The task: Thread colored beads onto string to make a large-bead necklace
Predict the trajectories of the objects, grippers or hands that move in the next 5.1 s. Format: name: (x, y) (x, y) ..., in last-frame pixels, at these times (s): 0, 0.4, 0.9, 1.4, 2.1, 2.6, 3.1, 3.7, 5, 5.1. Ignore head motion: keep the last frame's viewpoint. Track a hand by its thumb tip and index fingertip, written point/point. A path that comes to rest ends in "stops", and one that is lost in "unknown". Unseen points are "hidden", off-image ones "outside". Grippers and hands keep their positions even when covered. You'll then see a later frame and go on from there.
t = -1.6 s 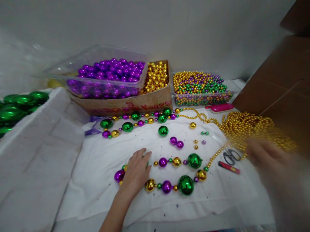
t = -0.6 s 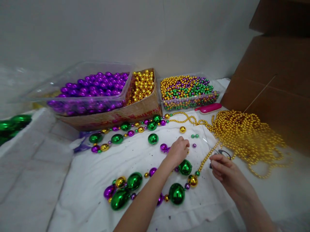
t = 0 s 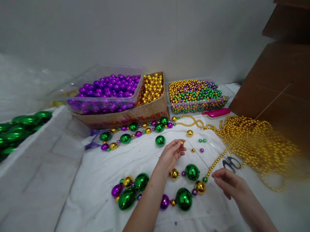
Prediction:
long beading needle: (200, 157) (195, 163) (196, 165) (188, 148) (214, 146) (213, 149) (215, 152) (204, 156) (193, 166) (193, 167)
small gold bead: (182, 143) (176, 144) (177, 145) (201, 161) (203, 171) stops
medium purple bead: (177, 153) (177, 153) (177, 153) (177, 153) (177, 153) (177, 153) (177, 153) (177, 147) (175, 154) (177, 155)
left hand: (182, 143)/(185, 142) (175, 143)/(179, 142) (176, 144)/(180, 142) (188, 146)/(192, 147) (192, 145)/(195, 145) (186, 144)/(189, 144) (180, 134)/(182, 130) (181, 150)/(181, 144) (175, 154)/(176, 148) (177, 156)/(178, 150)
right hand: (213, 177)/(212, 178) (211, 182)/(210, 185) (211, 183)/(210, 185) (203, 162)/(202, 157) (226, 158)/(219, 156) (226, 163)/(220, 159) (225, 167)/(222, 166) (216, 169)/(211, 168) (210, 179)/(204, 176) (211, 179)/(206, 176)

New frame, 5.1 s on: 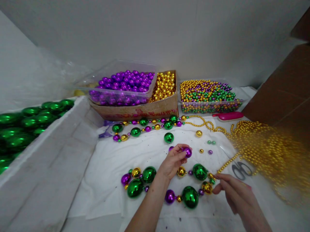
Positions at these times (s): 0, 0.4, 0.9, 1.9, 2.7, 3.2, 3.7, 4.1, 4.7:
long beading needle: (202, 166) (188, 146) (209, 147) (208, 158) (205, 160) (195, 150) (196, 156) (194, 148) (221, 137)
medium purple bead: (187, 152) (196, 153) (217, 166) stops
small green bead: (209, 142) (209, 142) (209, 142) (189, 139) (186, 139) (177, 132) (177, 135) (189, 143) (226, 141)
left hand: (187, 153)/(188, 148) (190, 143)/(196, 146) (205, 142)/(209, 142) (188, 139)/(191, 138) (187, 139)/(189, 137) (178, 132)/(180, 130) (178, 135)/(179, 134) (188, 141)/(189, 136) (170, 146)/(170, 145)
right hand: (221, 179)/(214, 176) (205, 160)/(204, 155) (217, 155)/(214, 157) (224, 175)/(218, 172) (223, 178)/(216, 174) (213, 169)/(206, 166) (212, 173)/(205, 170) (206, 162)/(202, 162) (228, 147)/(229, 149)

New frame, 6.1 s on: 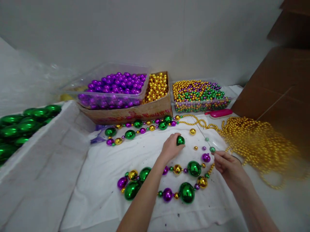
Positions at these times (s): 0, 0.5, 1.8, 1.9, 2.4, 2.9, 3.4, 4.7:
long beading needle: (205, 137) (211, 140) (197, 153) (197, 153) (198, 154) (199, 155) (201, 155) (211, 147)
small green bead: (212, 150) (218, 151) (210, 164) (210, 164) (211, 166) (212, 166) (210, 165) (218, 159)
medium gold bead: (193, 131) (196, 132) (176, 134) (177, 135) (178, 135) (179, 135) (188, 138) (214, 152)
left hand: (183, 146)/(182, 137) (197, 135)/(198, 132) (174, 134)/(176, 132) (174, 134)/(177, 133) (176, 135)/(177, 133) (176, 135)/(178, 134) (186, 139)/(185, 135) (203, 149)/(206, 146)
right hand: (215, 156)/(214, 155) (222, 157)/(220, 157) (213, 168)/(214, 170) (214, 169)/(214, 171) (215, 170)/(214, 172) (216, 171)/(215, 173) (213, 169)/(213, 171) (220, 164)/(220, 165)

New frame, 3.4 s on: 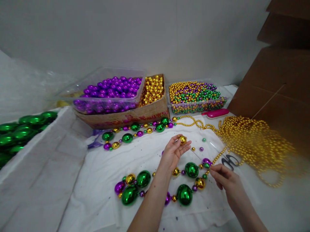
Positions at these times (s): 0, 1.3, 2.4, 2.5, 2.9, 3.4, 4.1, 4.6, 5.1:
long beading needle: (198, 156) (208, 148) (199, 153) (199, 153) (189, 142) (171, 130) (194, 152) (189, 156) (192, 159)
small green bead: (207, 166) (214, 159) (212, 167) (212, 167) (199, 152) hidden hidden hidden hidden
medium gold bead: (183, 140) (210, 153) (206, 160) (205, 160) (194, 147) (190, 154) (201, 171) (210, 185) (210, 185)
small purple bead: (201, 149) (201, 149) (185, 136) (186, 137) (187, 140) hidden hidden hidden hidden
large green bead: (178, 147) (178, 147) (178, 147) (178, 147) (178, 147) (178, 147) (171, 137) (169, 139) (175, 144)
left hand: (182, 141)/(181, 137) (200, 150)/(202, 147) (185, 135)/(186, 135) (186, 136)/(186, 135) (184, 132)/(186, 133) (172, 127)/(176, 127) (169, 138)/(169, 133) (167, 142)/(166, 132) (175, 149)/(173, 134)
right hand: (210, 170)/(210, 172) (216, 165)/(217, 166) (216, 172)/(216, 176) (215, 172)/(216, 176) (202, 155)/(201, 150) (190, 144)/(186, 147) (205, 164)/(201, 161) (207, 175)/(201, 170) (205, 172)/(199, 169)

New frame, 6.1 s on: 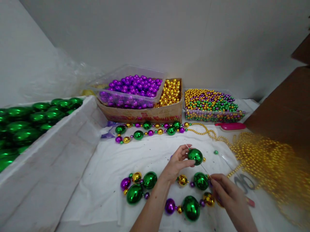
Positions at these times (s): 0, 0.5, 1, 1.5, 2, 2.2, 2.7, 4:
long beading needle: (202, 166) (211, 139) (264, 120) (215, 165) (210, 163) (210, 164) (217, 164) (199, 168)
large green bead: (195, 157) (221, 160) (246, 162) (241, 207) stops
small gold bead: (204, 159) (204, 159) (204, 159) (200, 147) (194, 146) (194, 146) (213, 158) (213, 181)
medium purple bead: (178, 157) (178, 157) (178, 157) (178, 157) (178, 157) (178, 157) (178, 157) (179, 148)
left hand: (194, 163)/(192, 147) (209, 132)/(213, 134) (212, 149)/(213, 148) (200, 148)/(200, 146) (194, 146)/(194, 143) (195, 147)/(194, 144) (213, 159)/(210, 149) (173, 140)/(182, 147)
right hand: (211, 180)/(208, 181) (230, 157)/(224, 146) (260, 152)/(252, 151) (230, 178)/(222, 173) (230, 184)/(221, 178) (229, 184)/(219, 178) (221, 171)/(221, 177) (220, 188)/(216, 194)

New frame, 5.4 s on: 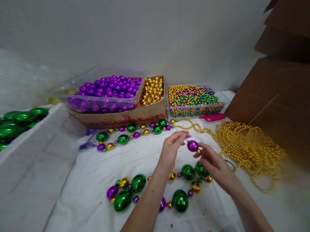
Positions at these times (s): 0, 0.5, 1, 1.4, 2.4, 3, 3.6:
large-bead necklace: (167, 189) (167, 191) (154, 194) (158, 188) (152, 178) stops
long beading needle: (187, 139) (197, 85) (219, 67) (233, 91) (209, 148) (190, 158) (186, 157)
medium purple bead: hidden (183, 152) (177, 161) (173, 166) (153, 158) stops
medium gold bead: hidden hidden (184, 152) (182, 157) (164, 154) hidden hidden
small purple bead: hidden hidden hidden (185, 150) (169, 157) hidden hidden
large green bead: (202, 169) (183, 142) (188, 140) (187, 140) hidden (178, 160) (178, 160)
small gold bead: (198, 152) (195, 143) (190, 131) (191, 130) hidden (185, 163) (185, 163)
medium purple bead: (192, 146) (186, 134) (183, 122) (193, 123) (197, 157) stops
small green bead: (201, 144) (201, 144) (201, 144) (201, 144) (202, 142) (179, 139) (179, 141)
left hand: (185, 135)/(191, 137) (197, 108)/(204, 112) (187, 157)/(191, 145) (185, 162)/(186, 155) (200, 145)/(204, 145) (180, 139)/(181, 137) (179, 142)/(179, 139)
right hand: (201, 158)/(196, 145) (188, 129)/(187, 132) (190, 106)/(192, 108) (203, 113)/(205, 117) (213, 160)/(209, 156) (199, 178)/(192, 175) (197, 182)/(190, 179)

